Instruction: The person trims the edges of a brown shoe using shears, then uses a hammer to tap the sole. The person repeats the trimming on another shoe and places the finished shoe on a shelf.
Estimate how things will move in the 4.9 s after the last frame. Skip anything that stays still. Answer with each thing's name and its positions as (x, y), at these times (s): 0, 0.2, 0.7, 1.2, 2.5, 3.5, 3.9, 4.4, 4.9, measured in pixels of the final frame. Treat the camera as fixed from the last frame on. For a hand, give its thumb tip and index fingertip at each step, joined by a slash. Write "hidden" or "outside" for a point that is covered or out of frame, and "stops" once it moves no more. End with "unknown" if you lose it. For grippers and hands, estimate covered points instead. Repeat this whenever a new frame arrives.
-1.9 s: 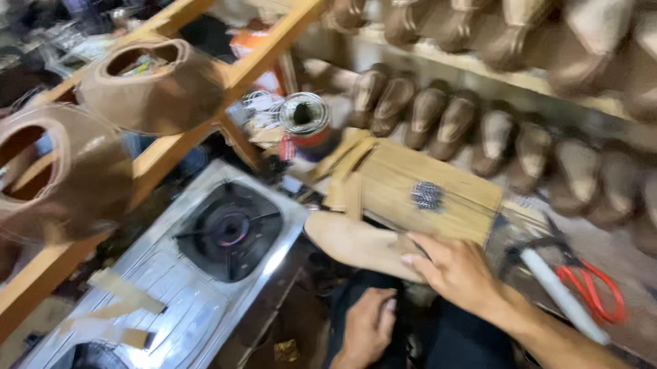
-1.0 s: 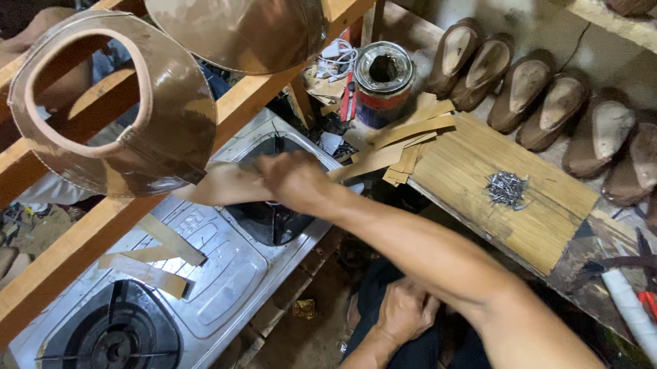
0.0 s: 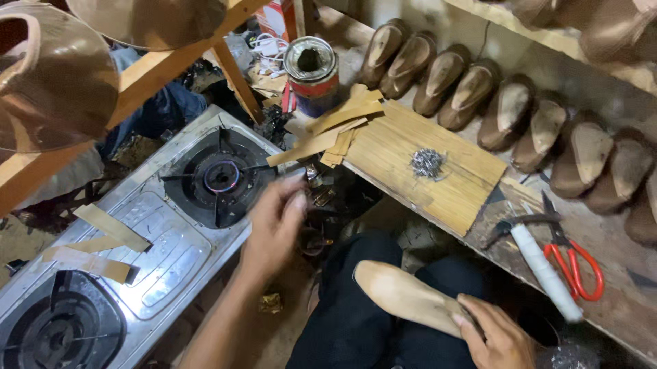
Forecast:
wooden shoe last: (416, 298) (415, 301) (411, 301) (422, 303) (419, 309) (413, 313) (412, 311) (411, 309) (407, 316)
brown leather shoe upper: (149, 18) (149, 18) (284, 104) (329, 239) (390, 294) (392, 299) stops
left hand: (297, 202)/(296, 186) (233, 61)/(198, 12) (307, 209)/(305, 202) (359, 312)/(362, 292) (344, 271)/(347, 272) (341, 273)/(338, 276) (339, 268)/(335, 271) (336, 268)/(333, 272) (322, 274)/(321, 276)
right hand: (459, 320)/(463, 299) (450, 341)/(450, 327) (400, 367)/(400, 352) (394, 349)/(398, 323) (465, 352)/(474, 314) (460, 352)/(468, 327) (459, 348)/(468, 323) (461, 349)/(468, 325) (470, 355)/(468, 323)

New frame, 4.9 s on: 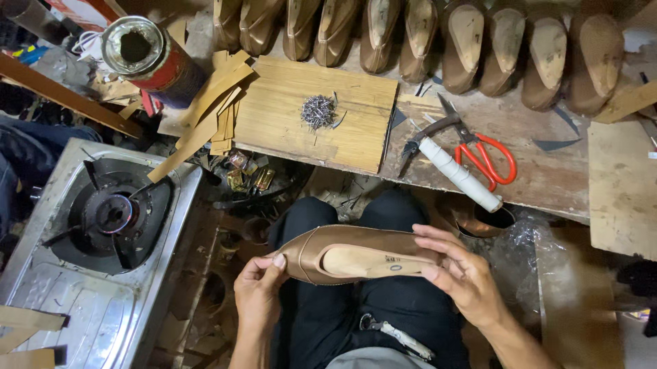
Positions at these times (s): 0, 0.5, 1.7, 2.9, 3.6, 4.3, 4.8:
wooden shoe last: (368, 261) (370, 267) (359, 279) (366, 278) (379, 244) (383, 227) (355, 307)
brown leather shoe upper: (349, 253) (354, 258) (345, 272) (347, 271) (361, 253) (367, 264) (352, 300)
left hand: (278, 258)/(278, 260) (287, 262)/(288, 265) (278, 266)/(278, 269) (283, 268)/(284, 271) (297, 264)/(298, 267) (342, 304)/(331, 274) (343, 287)/(342, 267)
right hand: (427, 273)/(419, 245) (430, 269)/(423, 248) (420, 314)/(408, 274) (423, 302)/(414, 273) (434, 248)/(444, 224) (372, 297)/(368, 275) (371, 295)/(371, 264)

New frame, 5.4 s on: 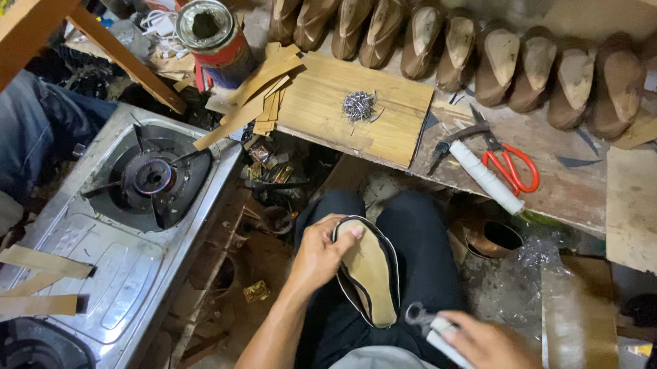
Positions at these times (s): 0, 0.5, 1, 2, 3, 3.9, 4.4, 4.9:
wooden shoe last: (370, 272) (404, 291) hidden hidden hidden (395, 305) (399, 301) (394, 307)
brown leather shoe upper: (366, 271) (405, 283) (426, 286) (413, 298) (426, 272) (398, 289) (394, 291) (391, 294)
pincers with white-wrapped handles: (439, 333) (470, 314) (476, 323) (506, 332) (454, 291) (426, 277) (433, 291) (430, 296)
left hand: (358, 230)/(358, 226) (406, 272)/(397, 253) (425, 297)/(422, 267) (452, 327)/(451, 291) (427, 289)/(425, 255) (396, 261)/(414, 243) (397, 264)/(410, 250) (393, 260)/(396, 250)
right hand: (450, 332)/(444, 312) (474, 329)/(455, 300) (480, 336)/(484, 343) (506, 334)/(517, 347) (449, 302)/(453, 290) (418, 284)/(426, 284) (431, 301)/(437, 298) (422, 302)/(425, 309)

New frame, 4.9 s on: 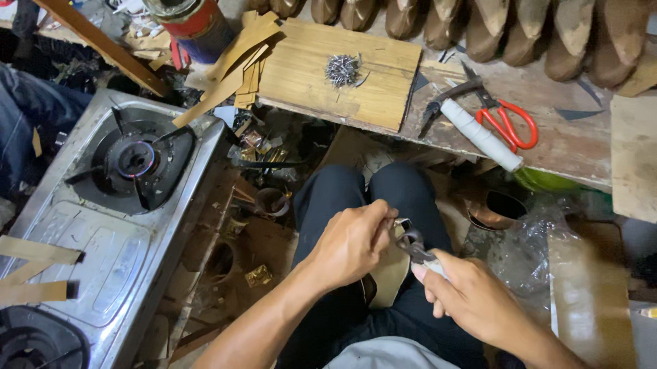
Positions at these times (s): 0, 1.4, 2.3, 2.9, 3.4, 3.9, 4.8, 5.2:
wooden shoe last: (389, 275) (376, 252) (368, 209) (351, 245) (381, 313) (390, 328) (401, 208) (376, 220)
brown leather shoe upper: (386, 261) (375, 247) (357, 210) (348, 249) (381, 278) (388, 289) (388, 209) (376, 218)
pincers with white-wrapped handles: (424, 258) (420, 282) (427, 321) (427, 321) (427, 321) (418, 323) (409, 325) (435, 290)
left hand: (386, 228)/(390, 217) (362, 228)/(363, 193) (319, 210)/(330, 195) (320, 234)/(329, 219) (348, 281)/(351, 267) (347, 285)/(361, 281) (407, 244)/(383, 212) (409, 244)/(398, 214)
right hand: (419, 269)/(423, 276) (417, 285)/(424, 278) (407, 264)/(422, 231) (415, 302)/(409, 267) (426, 292)/(424, 283) (432, 296)/(424, 294) (425, 334)/(420, 306) (439, 318)/(435, 297)

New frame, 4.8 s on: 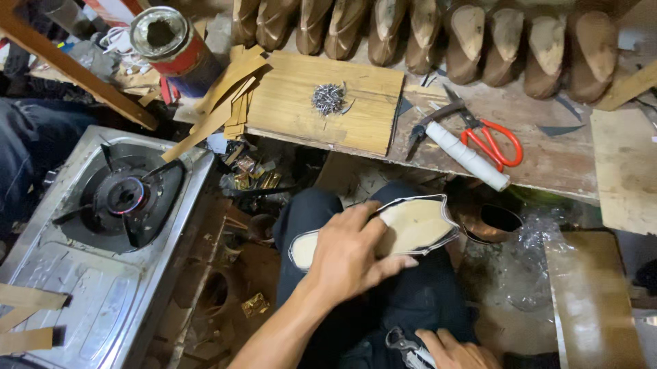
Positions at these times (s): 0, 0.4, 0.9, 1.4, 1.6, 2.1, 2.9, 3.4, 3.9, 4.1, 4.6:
wooden shoe last: (395, 232) (372, 244) (345, 263) (342, 257) (342, 257) (338, 263) (341, 263) (339, 262) (339, 264) (331, 278) (396, 219)
brown leather shoe upper: (382, 234) (372, 242) (361, 250) (362, 242) (365, 244) (364, 250) (369, 248) (366, 247) (367, 249) (368, 252) (389, 214)
pincers with white-wrapped handles: (413, 352) (436, 314) (439, 254) (428, 235) (436, 239) (452, 227) (493, 247) (434, 250) (455, 264) (444, 266) (466, 277)
left hand: (403, 269)/(378, 236) (406, 266)/(393, 236) (402, 266)/(394, 246) (403, 254)/(391, 240) (405, 262)/(395, 244) (404, 268)/(399, 248) (405, 270)/(397, 247) (405, 271)/(397, 247) (407, 271)/(397, 258) (411, 272)/(402, 254) (381, 223)/(371, 196)
right hand: (430, 359)/(423, 329) (443, 341)/(437, 319) (435, 255)/(430, 260) (424, 252)/(418, 242) (430, 257)/(428, 250) (460, 250)/(454, 244) (457, 249)/(448, 252) (435, 261)/(434, 266) (439, 266)/(434, 268) (435, 272)/(432, 271) (446, 279)/(445, 245)

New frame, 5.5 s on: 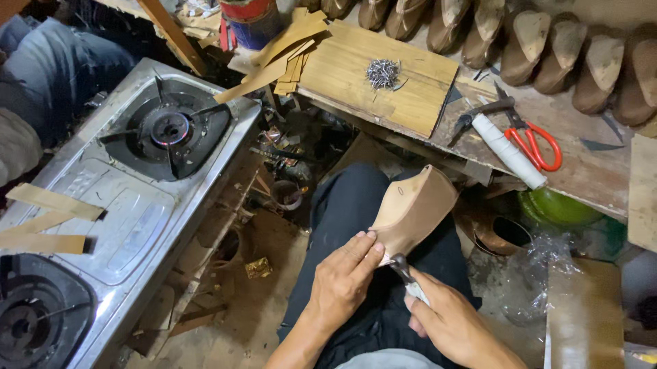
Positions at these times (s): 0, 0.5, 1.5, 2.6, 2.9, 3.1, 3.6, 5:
wooden shoe last: (402, 202) (392, 189) (395, 193) (391, 184) (410, 205) (410, 203) (406, 206) (387, 258)
brown leather shoe upper: (416, 215) (405, 203) (415, 202) (410, 193) (409, 196) (405, 195) (405, 197) (382, 240)
pincers with white-wrapped handles: (411, 283) (383, 246) (413, 253) (397, 243) (443, 254) (402, 237) (448, 286) (410, 319)
left hand: (371, 263)/(380, 244) (357, 239)/(359, 216) (373, 244)/(380, 218) (377, 221)/(380, 198) (369, 228)/(375, 198) (365, 230)/(370, 196) (362, 239)/(369, 193) (361, 206)/(372, 198)
right hand: (408, 299)/(399, 273) (379, 252)/(382, 243) (414, 264)/(405, 247) (403, 255)/(409, 252) (415, 247)/(415, 235) (402, 251)/(406, 250) (409, 258)/(410, 251) (393, 307)/(413, 285)

